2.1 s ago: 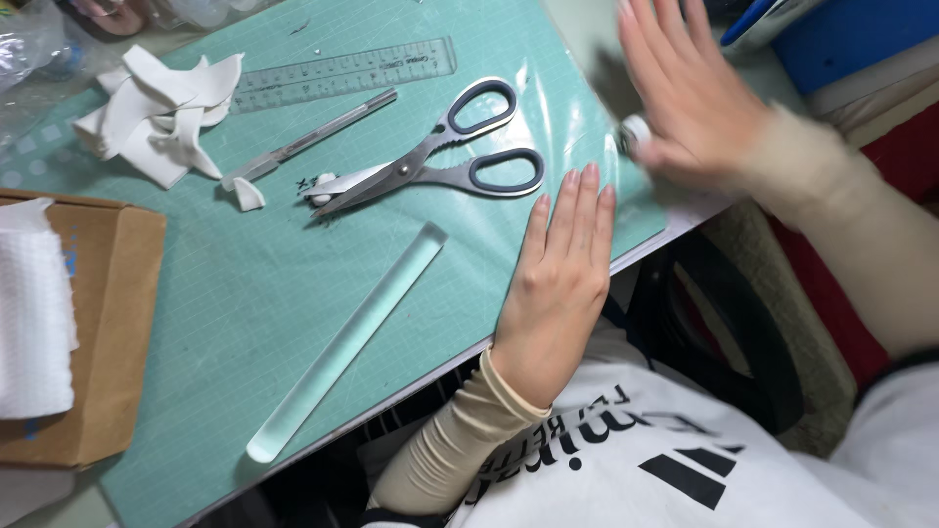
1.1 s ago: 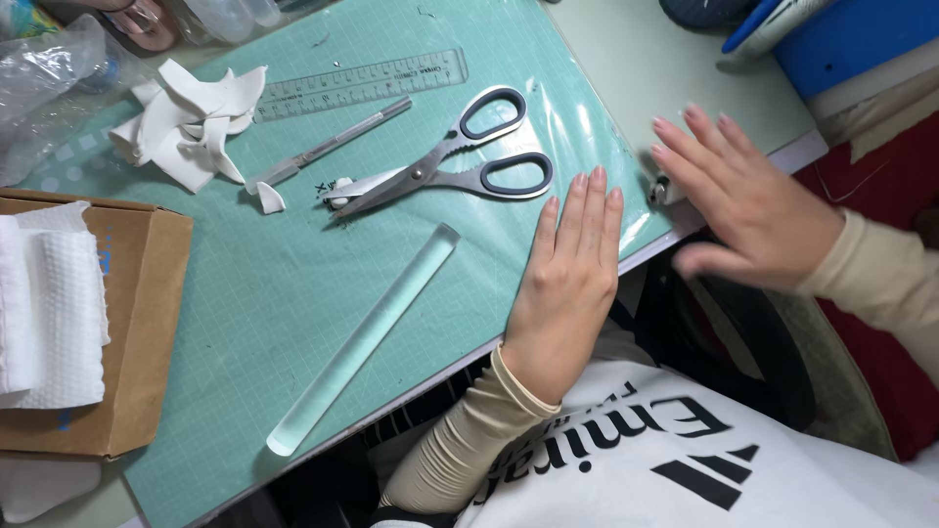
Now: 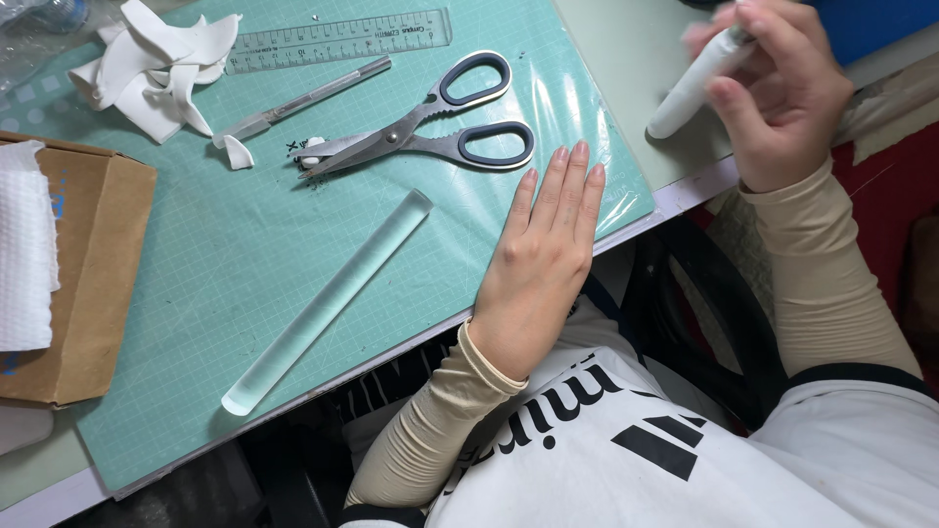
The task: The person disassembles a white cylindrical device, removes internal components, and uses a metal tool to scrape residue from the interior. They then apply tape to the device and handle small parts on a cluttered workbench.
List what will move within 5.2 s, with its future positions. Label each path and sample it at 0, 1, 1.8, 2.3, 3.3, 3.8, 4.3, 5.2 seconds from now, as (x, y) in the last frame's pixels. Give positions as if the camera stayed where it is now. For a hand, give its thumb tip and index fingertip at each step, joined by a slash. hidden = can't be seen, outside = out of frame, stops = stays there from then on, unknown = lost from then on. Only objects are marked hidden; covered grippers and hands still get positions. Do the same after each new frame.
lighter wrapped in white clay: (700, 79) (708, 110) (545, 338) (539, 346) (528, 345) (536, 358) (543, 359) (512, 313)
small lump of white clay: hidden hidden hidden hidden hidden hidden (455, 363) (407, 338)
left hand: (569, 242)/(595, 161) (633, 288)/(576, 154) (509, 421)/(452, 365) (492, 415)/(445, 372) (451, 421)/(432, 364) (461, 417)/(439, 367) (417, 393)/(439, 356) (400, 370)/(391, 345)
right hand: (713, 72)/(732, 23) (723, 111)/(755, 63) (577, 341)/(555, 292) (570, 332)/(549, 304) (575, 330)/(554, 305) (568, 342)/(564, 309) (579, 362)/(563, 321) (556, 293)/(527, 268)

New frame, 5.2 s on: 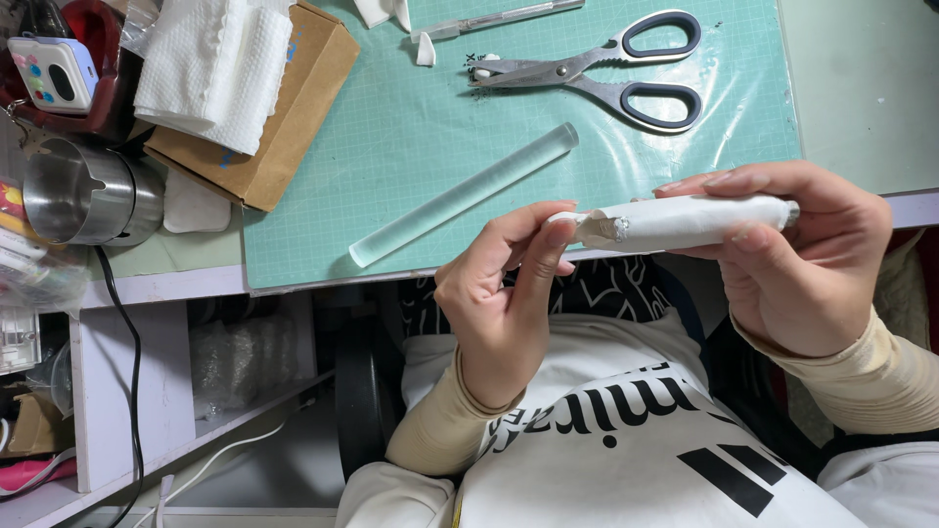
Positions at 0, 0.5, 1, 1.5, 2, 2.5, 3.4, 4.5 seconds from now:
lighter wrapped in white clay: (690, 223) (655, 194) (689, 178) (724, 211) (559, 109) outside outside (508, 41)
silver craft knife: (499, 19) (499, 19) (499, 19) (499, 19) (499, 19) outside hidden (687, 102)
small lump of white clay: (565, 221) (550, 212) (512, 207) (533, 108) (515, 111) (497, 114) stops
left hand: (566, 229)/(562, 210) (544, 214)/(541, 198) (523, 207)/(499, 179) (528, 105)/(519, 76) (537, 114)/(576, 89) outside outside (464, 22)/(517, 8)
right hand: (745, 220)/(717, 195) (729, 166)/(663, 169) (742, 176)/(709, 146) (731, 230)/(802, 98) (638, 71)/(618, 7) outside outside (713, 115)/(676, 70)

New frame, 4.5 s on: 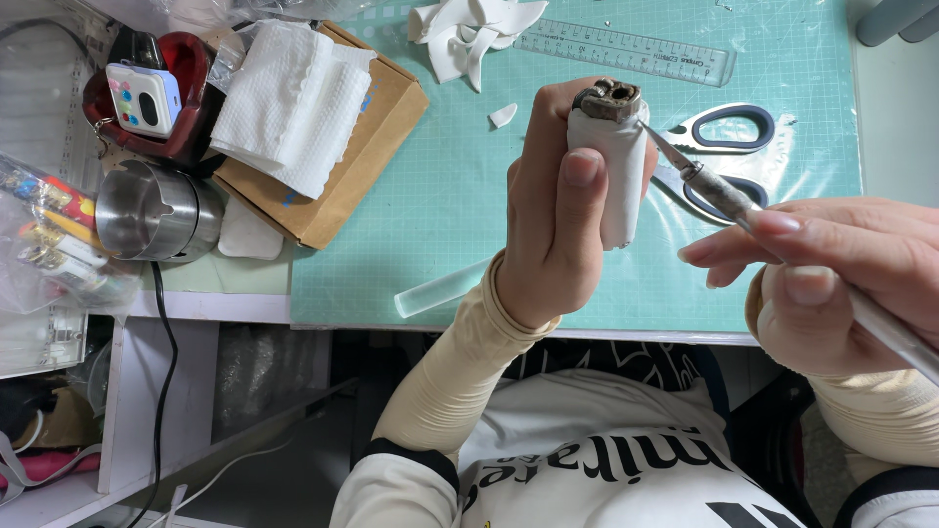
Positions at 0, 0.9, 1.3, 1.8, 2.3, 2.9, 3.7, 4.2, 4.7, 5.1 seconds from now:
lighter wrapped in white clay: (613, 161) (573, 156) (547, 154) (516, 153) (483, 151) (629, 170) (664, 199) (678, 194) (683, 195) (688, 191)
silver craft knife: (800, 257) (735, 282) (721, 291) (704, 299) (691, 310) (840, 173) (926, 172) (913, 160) (913, 163) (904, 167)
left hand: (578, 150)/(621, 124) (518, 148)/(579, 127) (489, 141)/(561, 126) (441, 144)/(532, 123) (405, 153)/(499, 121) (572, 152)/(633, 132) (615, 167)/(678, 175) (640, 167)/(678, 169) (653, 171)/(681, 163) (670, 181)/(676, 161)
right hand: (815, 255)/(781, 207) (717, 252)/(688, 226) (703, 258)/(672, 234) (682, 272)/(654, 247) (672, 275)/(642, 257) (722, 218)/(788, 128) (778, 167)/(864, 75) (724, 179)/(806, 94) (722, 182)/(808, 98) (729, 185)/(795, 101)

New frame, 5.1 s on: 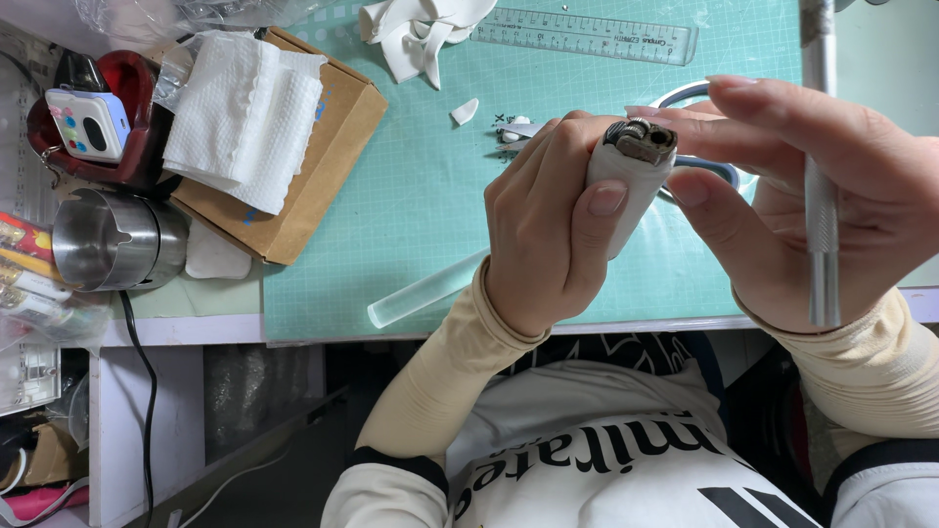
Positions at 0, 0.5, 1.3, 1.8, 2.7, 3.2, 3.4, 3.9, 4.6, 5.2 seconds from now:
lighter wrapped in white clay: (632, 180) (636, 187) (629, 187) (623, 192) (612, 201) (616, 204) (620, 202) (592, 184) stops
silver craft knife: (822, 147) (839, 133) (804, 134) (802, 142) (777, 145) (772, 157) (782, 158) (767, 155) (765, 159) (756, 151)
left hand: (608, 172)/(623, 149) (585, 163)/(635, 162) (593, 182)/(625, 154) (582, 178)/(624, 157) (595, 232)/(602, 149) (602, 240)/(608, 157) (597, 229)/(612, 151) (540, 173)/(606, 142) (532, 172)/(608, 144) (523, 177)/(604, 151)
right hand: (678, 170)/(729, 80) (718, 146)/(794, 41) (677, 173)/(730, 64) (670, 179)/(738, 45) (661, 187)/(696, 85) (656, 196)/(684, 99) (661, 199)/(699, 97) (642, 200)/(692, 77) (641, 206)/(706, 69) (642, 205)/(694, 77)

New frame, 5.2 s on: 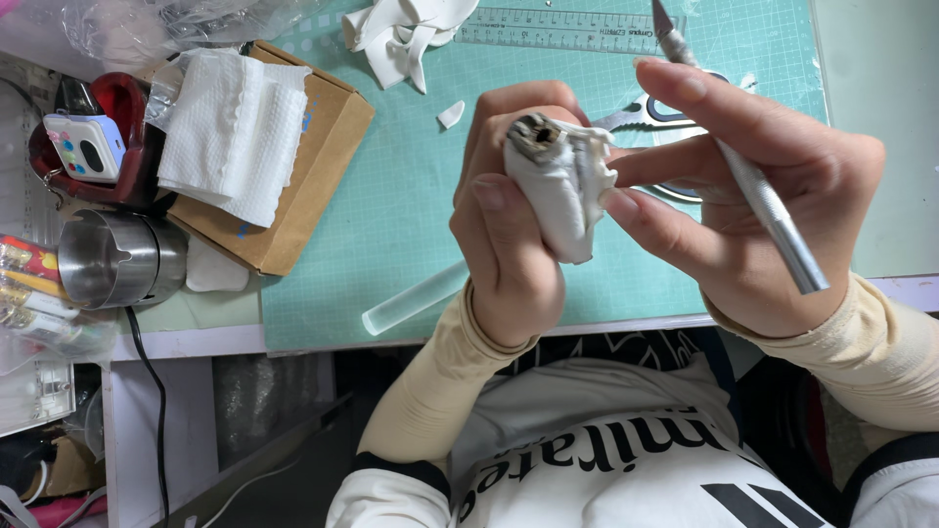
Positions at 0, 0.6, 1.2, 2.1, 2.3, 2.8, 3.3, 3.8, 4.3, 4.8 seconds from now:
lighter wrapped in white clay: (558, 186) (538, 186) (521, 186) (512, 176) (508, 166) (580, 148) (573, 117) (568, 123) (587, 135) (586, 136)
silver craft knife: (734, 144) (715, 152) (682, 151) (678, 161) (686, 158) (787, 144) (779, 139) (787, 108) (784, 123) (769, 131)
left hand: (492, 182)/(578, 151) (486, 186)/(557, 144) (455, 187)/(543, 142) (430, 165)/(532, 140) (422, 139)/(539, 128) (503, 153)/(529, 68) (622, 156)/(570, 65) (600, 151)/(507, 47) (614, 143)/(539, 58) (596, 148)/(530, 69)
right hand: (623, 202)/(666, 71) (607, 223)/(638, 81) (590, 225)/(601, 99) (594, 221)/(591, 115) (604, 212)/(597, 95) (659, 166)/(711, 63) (666, 143)/(707, 70) (696, 126)/(732, 26) (680, 147)/(719, 65) (674, 150)/(704, 65)

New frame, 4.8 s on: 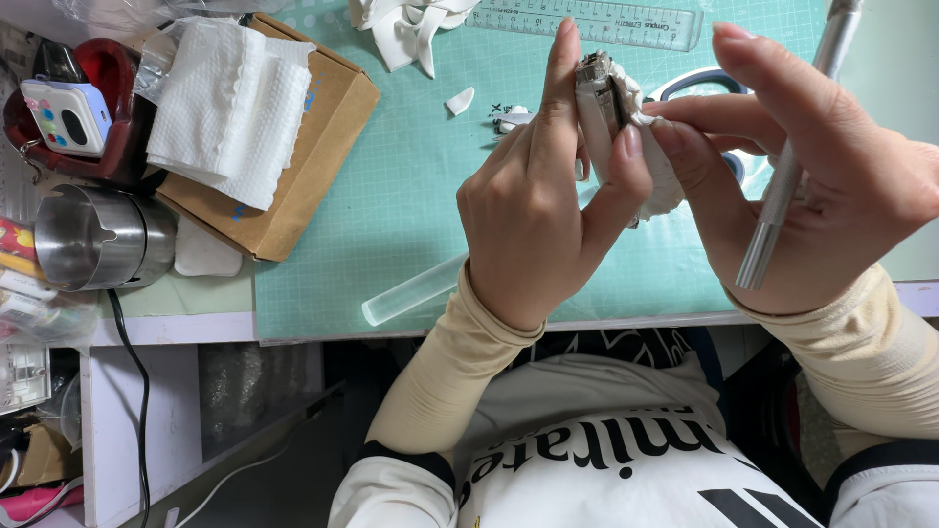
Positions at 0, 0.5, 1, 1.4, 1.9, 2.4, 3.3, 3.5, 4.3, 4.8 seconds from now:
silver craft knife: (801, 125) (800, 125) (826, 108) (798, 127) (787, 127) (780, 134) (809, 92) (809, 98) (795, 116) (784, 71)
left hand: (616, 138)/(553, 52) (621, 137)/(553, 52) (605, 146)/(564, 48) (614, 132)/(565, 51) (600, 137)/(565, 53) (597, 133)/(566, 61) (596, 133)/(570, 68) (603, 135)/(569, 66) (598, 140)/(570, 77) (597, 137)/(579, 62)
right hand: (697, 142)/(741, 53) (697, 147)/(738, 51) (712, 146)/(766, 46) (697, 140)/(743, 58) (686, 141)/(727, 66) (668, 143)/(715, 64) (694, 129)/(752, 23) (692, 136)/(757, 26) (672, 133)/(734, 20) (702, 97)/outside

